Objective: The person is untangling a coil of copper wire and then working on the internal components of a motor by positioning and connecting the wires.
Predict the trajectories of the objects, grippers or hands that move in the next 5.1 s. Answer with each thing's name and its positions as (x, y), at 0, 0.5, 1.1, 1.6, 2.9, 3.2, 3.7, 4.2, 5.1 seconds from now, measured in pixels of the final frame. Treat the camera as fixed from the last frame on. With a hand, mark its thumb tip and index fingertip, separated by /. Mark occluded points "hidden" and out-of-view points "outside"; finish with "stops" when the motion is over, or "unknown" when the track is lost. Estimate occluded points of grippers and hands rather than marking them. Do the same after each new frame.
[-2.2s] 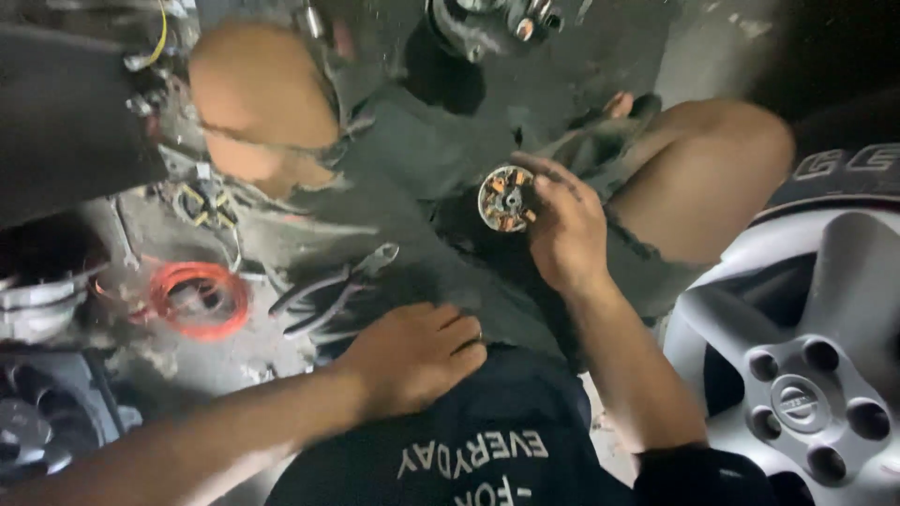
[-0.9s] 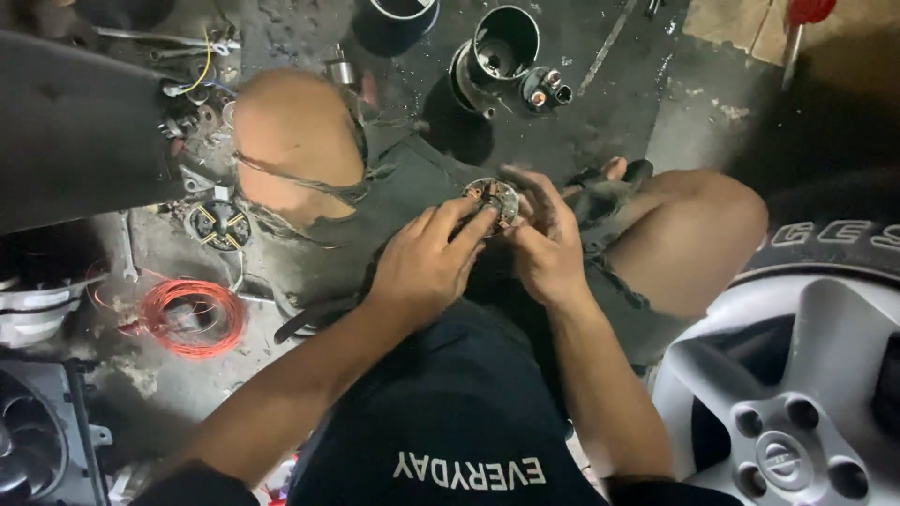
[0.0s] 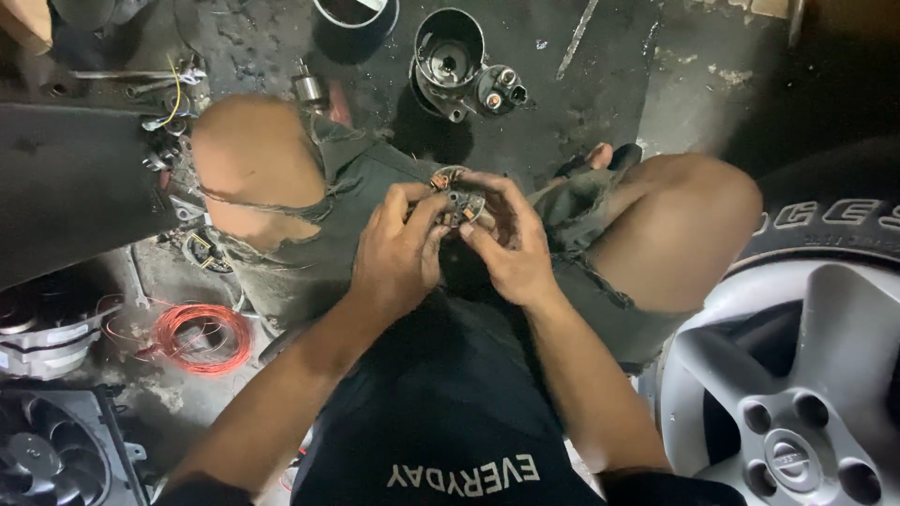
round motor brush holder assembly: (458, 200) (463, 205) (448, 216) (309, 235) (290, 224) stops
short piece of thin copper wire: hidden hidden hidden hidden hidden (372, 227) (376, 224) (379, 220) (401, 251)
left hand: (444, 218)/(449, 198) (424, 244)/(438, 215) (347, 254)/(351, 238) (253, 295)/(250, 275) (325, 255)/(340, 250) (346, 231)/(363, 224) (360, 233)/(371, 233) (361, 238)/(380, 217) (378, 259)/(398, 260)
right hand: (462, 225)/(469, 181) (463, 219)/(467, 175) (450, 221)/(457, 181) (315, 241)/(311, 204) (366, 237)/(336, 219) (390, 224)/(399, 190) (385, 230)/(375, 212) (390, 217)/(392, 196) (407, 230)/(423, 210)

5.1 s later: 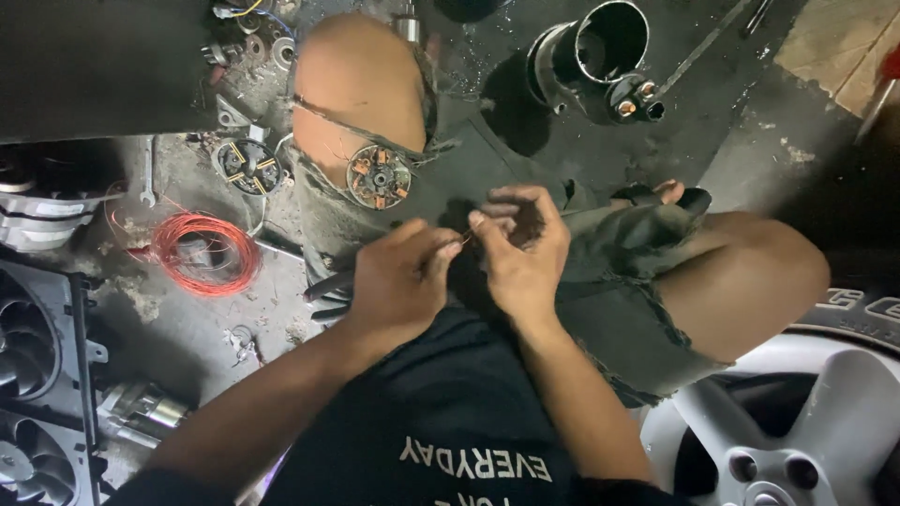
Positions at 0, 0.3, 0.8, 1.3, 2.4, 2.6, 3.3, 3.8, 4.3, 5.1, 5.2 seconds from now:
short piece of thin copper wire: (467, 236) (404, 235) hidden hidden hidden hidden hidden hidden hidden hidden hidden
left hand: (454, 239)/(463, 244) (386, 231)/(382, 239) (380, 222)/(378, 248) (375, 229)/(362, 238) (382, 261)/(370, 241) (364, 206)/(373, 190) (362, 188)/(378, 185) (389, 244)/(370, 223) (375, 228)/(366, 213) (350, 212)/(365, 200) (350, 214)/(362, 200)
right hand: (474, 216)/(495, 202) (424, 235)/(432, 191) (402, 216)/(377, 181) (385, 219)/(355, 183) (385, 206)/(378, 167) (385, 207)/(382, 170) (385, 211)/(376, 169) (389, 208)/(376, 173) (386, 217)/(374, 173) (380, 213)/(370, 185) (376, 211)/(378, 187)

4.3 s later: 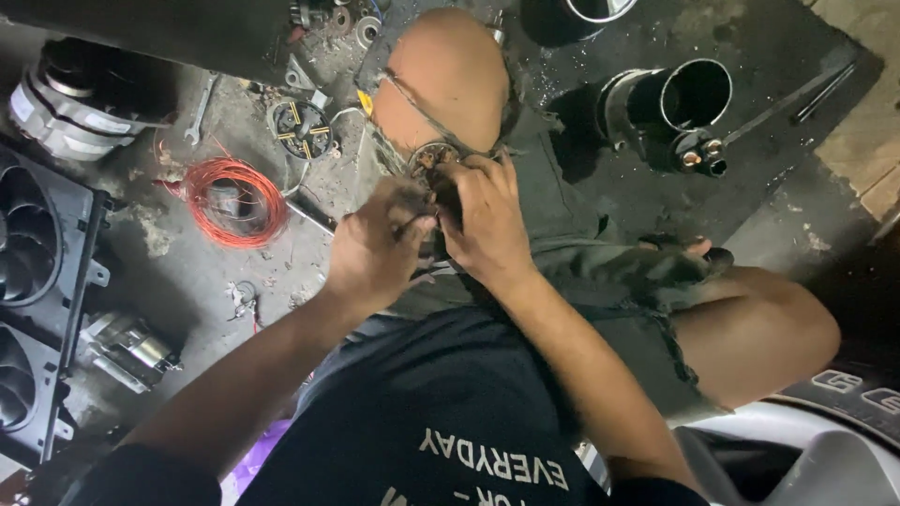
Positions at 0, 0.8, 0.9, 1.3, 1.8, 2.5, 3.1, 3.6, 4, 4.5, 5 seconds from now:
round motor brush holder assembly: (436, 170) (436, 174) (436, 174) (437, 171) (431, 170) (437, 181) (438, 181) (469, 189) (546, 225) (567, 262) (551, 266)
left hand: (433, 219)/(425, 202) (416, 198)/(431, 190) (415, 199)/(429, 189) (425, 200)/(431, 193) (416, 210)/(411, 200) (411, 212)/(417, 224) (410, 209)/(413, 223) (423, 206)/(429, 219) (484, 232)/(519, 224) (513, 253)/(551, 256) (518, 260)/(561, 257)
right hand: (436, 211)/(439, 167) (434, 205)/(436, 177) (432, 203)/(443, 181) (428, 205)/(445, 180) (436, 195)/(430, 181) (446, 198)/(435, 154) (441, 203)/(426, 170) (454, 210)/(475, 169) (522, 244)/(530, 211) (537, 265)/(547, 228) (546, 269)/(552, 232)

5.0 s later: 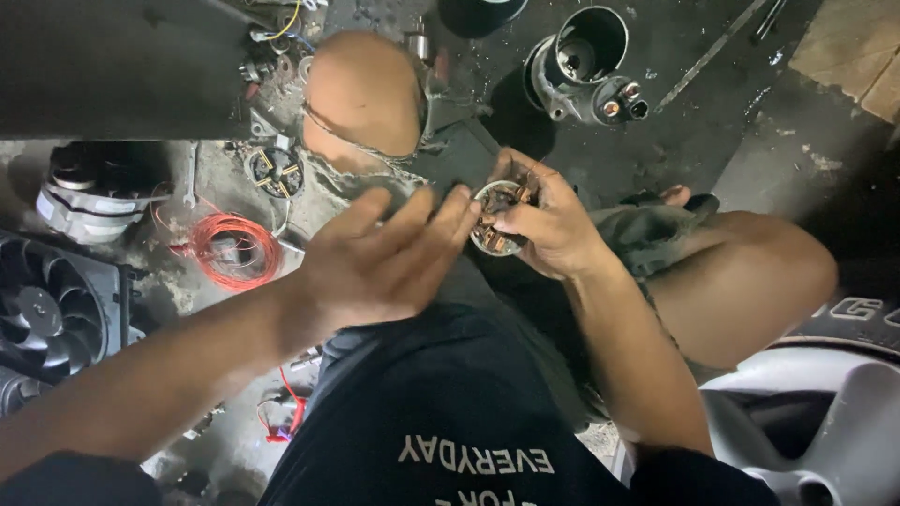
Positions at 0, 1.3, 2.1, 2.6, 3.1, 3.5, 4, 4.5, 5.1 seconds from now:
round motor brush holder assembly: (501, 218) (495, 225) (487, 246) (482, 244) (501, 228) (511, 229) (510, 254) (513, 243) (492, 242)
dark-handled cutting pliers: (420, 260) (420, 260) (420, 260) (420, 260) (420, 260) (399, 277) (438, 253) (448, 236) (445, 231)
short piece of thin copper wire: hidden hidden (459, 289) (457, 253) (455, 223) (461, 218) hidden hidden hidden
left hand: (444, 216)/(480, 201) (457, 221)/(445, 204) (427, 250)/(469, 248) (423, 245)/(434, 258) (428, 224)/(436, 168) (388, 313)/(378, 261) (398, 251)/(431, 200) (407, 235)/(435, 199) (419, 286)/(423, 271)
right hand: (500, 223)/(494, 184) (484, 235)/(498, 203) (477, 259)/(475, 225) (465, 260)/(473, 225) (488, 236)/(511, 203) (509, 236)/(511, 196) (510, 259)/(504, 211) (511, 246)/(514, 206) (476, 226)/(493, 230)

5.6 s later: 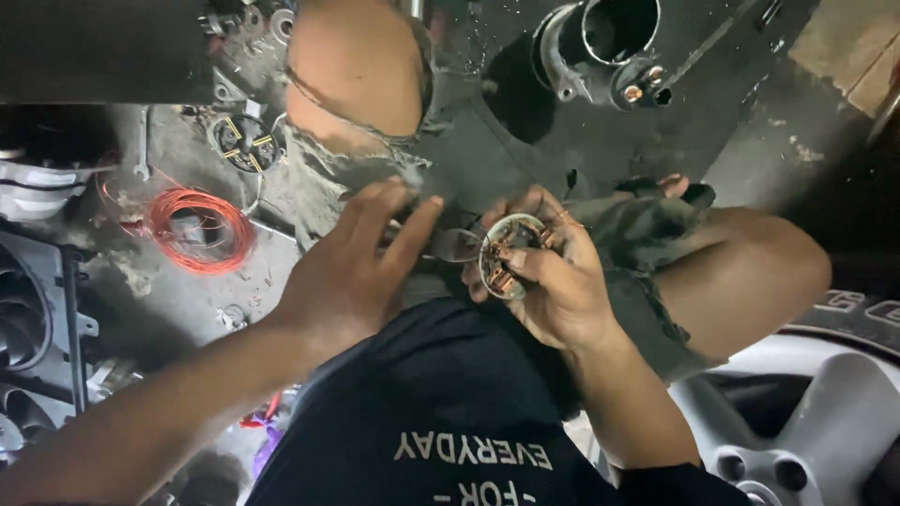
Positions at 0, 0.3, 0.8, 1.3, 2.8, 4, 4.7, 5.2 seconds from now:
round motor brush holder assembly: (513, 256) (514, 262) (516, 238) (515, 241) (525, 252) (491, 224) (605, 164) (792, 211)
dark-handled cutting pliers: (430, 243) (451, 245) (451, 235) (438, 245) (334, 291) stops
short piece of thin copper wire: hidden hidden hidden hidden (491, 198) hidden hidden (761, 38)
left hand: (396, 266)/(437, 199) (415, 238)/(447, 199) (409, 290)/(431, 233) (391, 320)/(415, 261) (455, 265)/(472, 225) (485, 249)/(491, 232) (610, 289)/(649, 235) (753, 370)/(817, 303)
right hand: (513, 262)/(520, 218) (518, 265)/(514, 214) (497, 243)/(531, 222) (502, 243)/(530, 220) (531, 286)/(536, 219) (515, 262)/(497, 208) (625, 241)/(687, 203) (820, 279)/(848, 120)

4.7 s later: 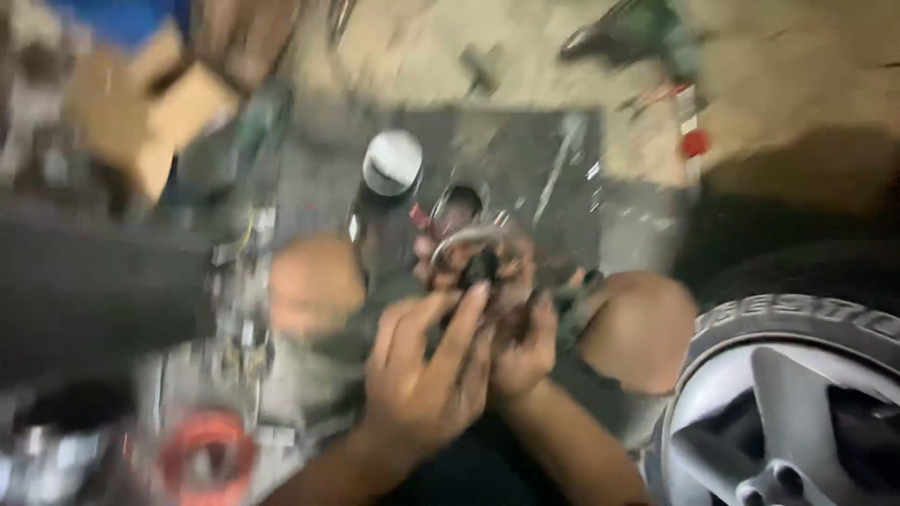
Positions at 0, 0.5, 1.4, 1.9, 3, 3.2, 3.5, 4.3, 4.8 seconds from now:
round motor brush holder assembly: (477, 263) (518, 256) (382, 292) (360, 337) (360, 323) (352, 326) (336, 332) (333, 323) (336, 322)
small dark metal piece: hidden hidden hidden hidden (259, 287) (251, 320) (286, 318) (322, 350) (333, 346)
left hand: (485, 332)/(482, 290) (531, 338)/(520, 289) (381, 340)/(375, 309) (232, 381)/(222, 375) (265, 291)/(269, 276) (234, 324)/(258, 302) (270, 334)/(295, 310) (327, 358)/(311, 347) (335, 353)/(323, 345)
right hand: (529, 312)/(560, 275) (570, 287)/(547, 210) (435, 288)/(405, 288) (379, 329)/(380, 310) (376, 335)/(390, 299) (377, 348)/(384, 289) (366, 352)/(348, 292) (366, 337)/(351, 297) (371, 333)/(341, 305)

